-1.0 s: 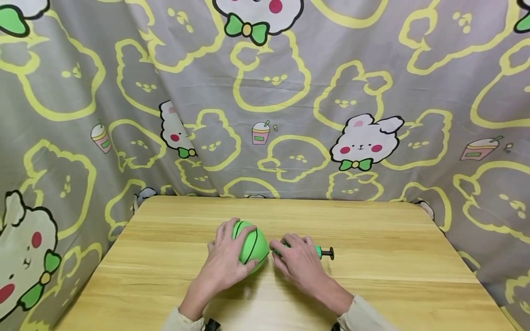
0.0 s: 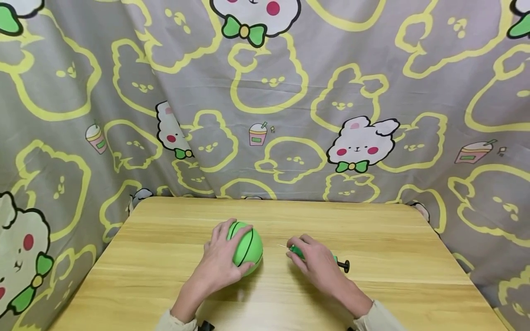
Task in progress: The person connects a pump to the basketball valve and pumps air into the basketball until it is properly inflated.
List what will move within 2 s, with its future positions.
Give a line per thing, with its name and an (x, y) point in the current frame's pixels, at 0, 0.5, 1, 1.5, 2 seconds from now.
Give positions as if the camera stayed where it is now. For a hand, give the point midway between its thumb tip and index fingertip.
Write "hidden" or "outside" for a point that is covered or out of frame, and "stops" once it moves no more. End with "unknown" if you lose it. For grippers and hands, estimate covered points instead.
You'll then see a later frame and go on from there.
small green basketball: (243, 248) (250, 249) (257, 250) stops
green hand pump with black handle: (318, 257) (327, 261) (332, 260) stops
right hand: (289, 254) (313, 247) (324, 246) stops

